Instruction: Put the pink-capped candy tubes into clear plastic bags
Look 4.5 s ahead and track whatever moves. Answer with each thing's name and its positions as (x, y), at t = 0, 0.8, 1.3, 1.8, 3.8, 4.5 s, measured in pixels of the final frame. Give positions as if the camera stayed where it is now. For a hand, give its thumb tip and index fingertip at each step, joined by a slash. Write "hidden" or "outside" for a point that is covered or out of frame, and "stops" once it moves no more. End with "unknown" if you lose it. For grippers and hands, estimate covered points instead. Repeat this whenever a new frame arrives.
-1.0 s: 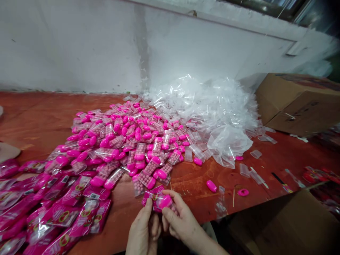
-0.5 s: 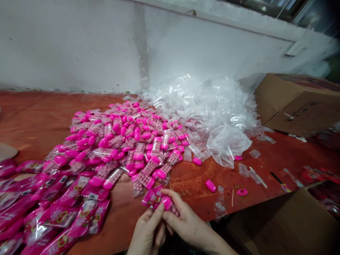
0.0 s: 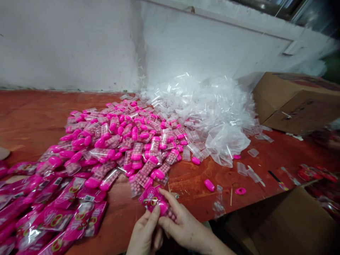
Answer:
pink-capped candy tube: (166, 209) (155, 212) (157, 212) (155, 216) hidden hidden
pink printed plastic bag: (151, 199) (141, 204) (142, 203) hidden hidden hidden
left hand: (159, 205)/(165, 221) (151, 206)/(159, 223) (151, 203)/(157, 213) unknown
right hand: (157, 219)/(158, 190) (160, 211)/(153, 199) (158, 222)/(158, 200) (159, 221)/(155, 199) (129, 194)/(126, 191) (175, 190)/(173, 189)

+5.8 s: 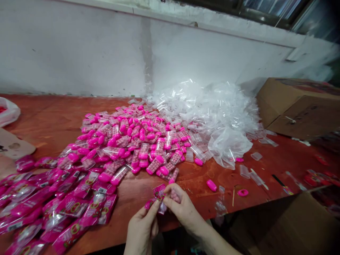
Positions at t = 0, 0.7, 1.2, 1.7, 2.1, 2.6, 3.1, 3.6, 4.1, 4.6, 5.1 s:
pink-capped candy tube: (174, 196) (174, 200) (166, 198) (163, 207) (164, 206) (162, 203) (160, 204) (161, 203) (160, 203) (156, 202) (106, 204)
pink printed plastic bag: (155, 205) (142, 203) (146, 201) (149, 199) (152, 196) (151, 197) (148, 197) (154, 197) (153, 197) (153, 200) (108, 202)
left hand: (159, 201)/(159, 211) (145, 197)/(142, 210) (148, 197)/(147, 208) unknown
right hand: (161, 198)/(165, 196) (172, 184)/(167, 188) (170, 198)/(169, 197) (164, 210)/(162, 202) (165, 212)/(161, 195) (162, 205)/(156, 194) (164, 214)/(160, 194) (165, 207)/(161, 192) (163, 207)/(160, 193) (162, 208)/(156, 197) (125, 212)/(127, 195)

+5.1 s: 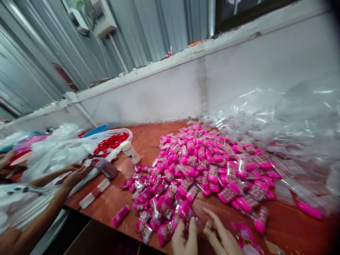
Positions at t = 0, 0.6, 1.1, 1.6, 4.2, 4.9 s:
pile of pink bagged candy tubes: (156, 200) (143, 203) (127, 209) (133, 193) outside outside
left hand: (191, 218)/(193, 220) (154, 214)/(151, 201) unknown
right hand: (204, 229)/(200, 212) (170, 228)/(165, 207) outside/(113, 236) (152, 212)/(150, 206) (149, 214)/(140, 209) (147, 216)/(142, 213)

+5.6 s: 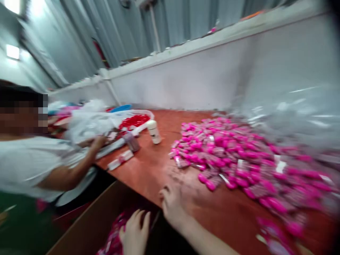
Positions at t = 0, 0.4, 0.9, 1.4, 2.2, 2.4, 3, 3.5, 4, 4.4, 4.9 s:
pink-capped candy tube: hidden (292, 215) (292, 215) (315, 231) (306, 239) (307, 240) (300, 234) (300, 236) (276, 238) (276, 244) (277, 245)
pink printed plastic bag: (272, 237) (272, 237) (272, 237) (265, 220) (265, 229) (265, 228) (267, 232) (263, 229) (240, 216) (243, 217) (243, 217)
left hand: (144, 215)/(146, 211) (198, 206)/(198, 201) (269, 230)/(274, 220) (266, 229)/(273, 223) (285, 240)/(268, 233) (286, 240)/(267, 227) (282, 235)/(271, 234) (273, 231)/(271, 237) (247, 221)/(251, 223) (250, 221)/(252, 223) (274, 233)/(275, 242)
right hand: (167, 203)/(160, 197) (223, 251)/(215, 247) (325, 246)/(300, 226) (307, 230)/(303, 228) (297, 248)/(283, 227) (294, 245)/(285, 227) (290, 232)/(279, 223) (288, 235)/(277, 224) (279, 245)/(263, 222) (272, 251)/(266, 223) outside/(268, 224)

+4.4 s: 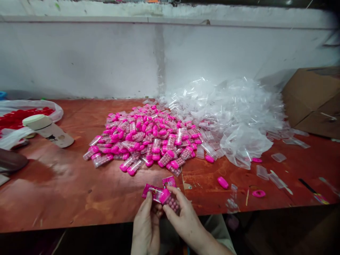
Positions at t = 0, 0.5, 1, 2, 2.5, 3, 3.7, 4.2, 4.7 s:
pink-capped candy tube: (169, 200) (167, 201) (162, 198) (149, 215) hidden hidden hidden hidden hidden
pink printed plastic bag: (152, 192) (150, 193) (153, 190) (147, 206) hidden hidden hidden hidden hidden
pink-capped candy tube: (135, 167) (135, 167) (135, 167) (135, 167) (135, 167) (136, 170) (189, 189) (189, 184) (186, 185)
pink printed plastic bag: (169, 183) (169, 183) (169, 183) (169, 183) (169, 183) (169, 183) (169, 183) (171, 182) (171, 191)
left hand: (154, 194)/(155, 195) (162, 195)/(166, 200) (165, 196)/(166, 197) (141, 213)/(153, 224) unknown
right hand: (165, 207)/(166, 187) (166, 208)/(165, 188) (166, 200)/(161, 186) unknown

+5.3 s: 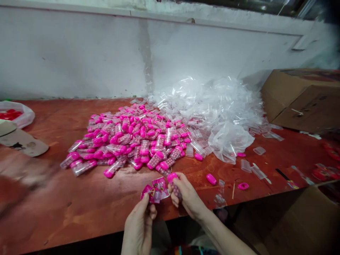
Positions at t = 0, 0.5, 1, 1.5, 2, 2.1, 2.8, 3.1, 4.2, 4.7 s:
pink-capped candy tube: (175, 184) (167, 201) (164, 202) (158, 200) outside stops
pink printed plastic bag: (149, 194) (153, 194) (150, 193) (152, 196) outside stops
pink-capped candy tube: hidden hidden hidden hidden hidden hidden (169, 164) (180, 165) (168, 189) (169, 190)
pink printed plastic bag: (160, 188) (160, 188) (160, 188) (160, 188) (160, 188) (160, 188) (160, 188) (156, 190) (153, 197) (154, 198)
left hand: (152, 195)/(150, 196) (156, 194)/(162, 203) (163, 196)/(167, 205) (163, 201)/(167, 211) (103, 201)/(112, 199) (147, 195)/(146, 188) (150, 194)/(151, 187) (149, 196)/(147, 191) (159, 195)/(157, 194) (157, 196)/(159, 203)
right hand: (172, 178)/(171, 181) (166, 196)/(162, 190) (169, 204)/(164, 190) (162, 205)/(157, 194) (165, 178)/(159, 177) (165, 179)/(158, 178) (166, 168)/(164, 162) (185, 159)/(179, 159) (159, 197)/(164, 191) (162, 194)/(165, 190)

